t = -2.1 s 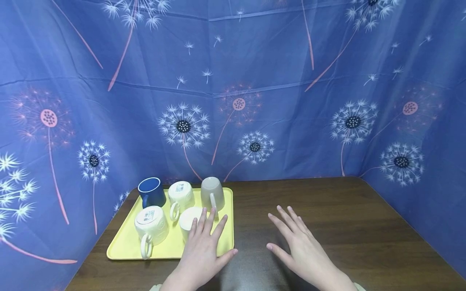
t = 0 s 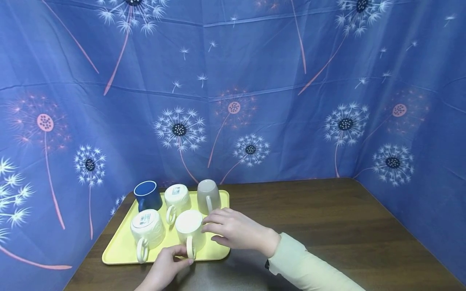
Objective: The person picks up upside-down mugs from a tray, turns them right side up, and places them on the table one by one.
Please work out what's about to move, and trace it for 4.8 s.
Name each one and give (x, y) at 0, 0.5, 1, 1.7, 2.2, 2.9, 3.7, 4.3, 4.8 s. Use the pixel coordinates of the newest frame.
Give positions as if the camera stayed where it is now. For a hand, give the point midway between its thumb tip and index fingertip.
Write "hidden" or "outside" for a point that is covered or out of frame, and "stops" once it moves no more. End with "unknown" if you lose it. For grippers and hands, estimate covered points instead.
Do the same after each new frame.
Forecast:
pale yellow mug: (191, 230) (190, 231) (190, 230) (191, 228) (193, 231) (195, 234) (202, 241) (215, 245) (221, 245)
left hand: (197, 260) (194, 262) (195, 257) (192, 246) (190, 238) (191, 235) (200, 237) (211, 240) (219, 236)
right hand: (211, 237) (203, 243) (201, 241) (203, 235) (203, 228) (203, 223) (206, 226) (216, 229) (224, 228)

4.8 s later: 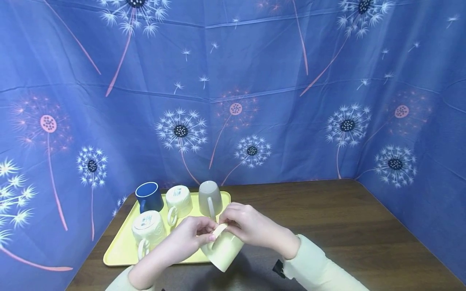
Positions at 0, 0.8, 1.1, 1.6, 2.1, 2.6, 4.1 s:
pale yellow mug: (224, 247) (240, 240) (243, 239) (245, 237) (245, 239) (241, 242) (241, 244)
left hand: (221, 238) (231, 231) (234, 231) (239, 225) (241, 224) (244, 223) (251, 225)
right hand: (226, 229) (242, 222) (248, 222) (254, 225) (257, 227) (256, 235) (253, 237)

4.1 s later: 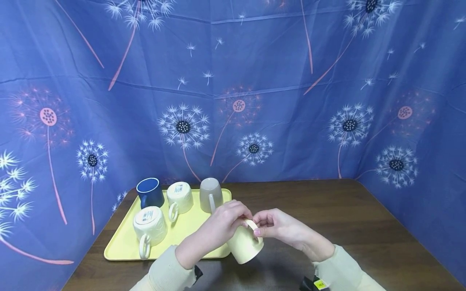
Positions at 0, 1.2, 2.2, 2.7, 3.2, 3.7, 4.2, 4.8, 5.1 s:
pale yellow mug: (245, 242) (251, 197) (261, 187) stops
left hand: (255, 223) (202, 217) (152, 240) (143, 250) (148, 259) (147, 263) (148, 262) (149, 260) (149, 257)
right hand: (256, 235) (264, 203) (269, 194) (267, 196) (267, 199) (264, 205) (265, 208) (267, 207) (272, 205)

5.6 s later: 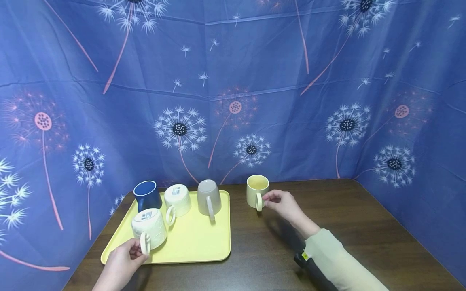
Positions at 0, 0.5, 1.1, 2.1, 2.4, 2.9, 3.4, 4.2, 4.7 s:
large white embossed mug: (149, 229) (151, 228) (152, 230) (163, 240) (169, 241) (181, 238) (196, 238) (222, 239) (232, 246)
left hand: (148, 256) (149, 250) (148, 243) (157, 238) (163, 240) (177, 237) (191, 238) (217, 234) (227, 239)
right hand: (269, 203) (266, 205) (263, 208) (261, 209) (258, 209) (252, 208) (244, 212) (235, 217) (234, 222)

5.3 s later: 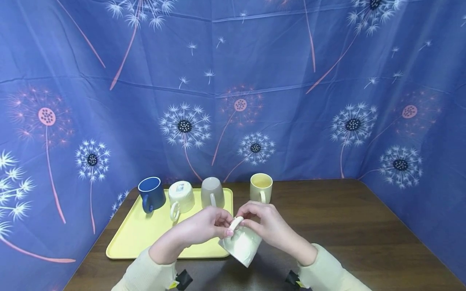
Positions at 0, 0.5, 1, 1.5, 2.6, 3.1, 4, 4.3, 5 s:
large white embossed mug: (242, 243) (243, 242) (248, 237) (250, 234) (246, 238) (242, 240) (240, 245) (242, 246) (244, 242)
left hand: (238, 235) (241, 228) (242, 219) (244, 212) (249, 216) (250, 218) (253, 224) (255, 225) (258, 222)
right hand: (242, 224) (245, 220) (252, 216) (258, 214) (260, 222) (260, 226) (255, 233) (258, 236) (260, 236)

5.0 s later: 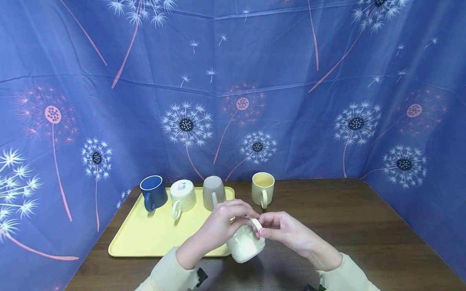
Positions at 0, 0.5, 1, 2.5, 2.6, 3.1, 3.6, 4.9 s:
large white embossed mug: (245, 242) (251, 230) (262, 216) (298, 186) (298, 186) (300, 185) (298, 188) (296, 188)
left hand: (260, 222) (248, 209) (229, 196) (218, 207) (219, 207) (219, 207) (220, 209) (221, 214)
right hand: (262, 236) (269, 230) (283, 219) (314, 195) (314, 194) (311, 194) (308, 195) (306, 206)

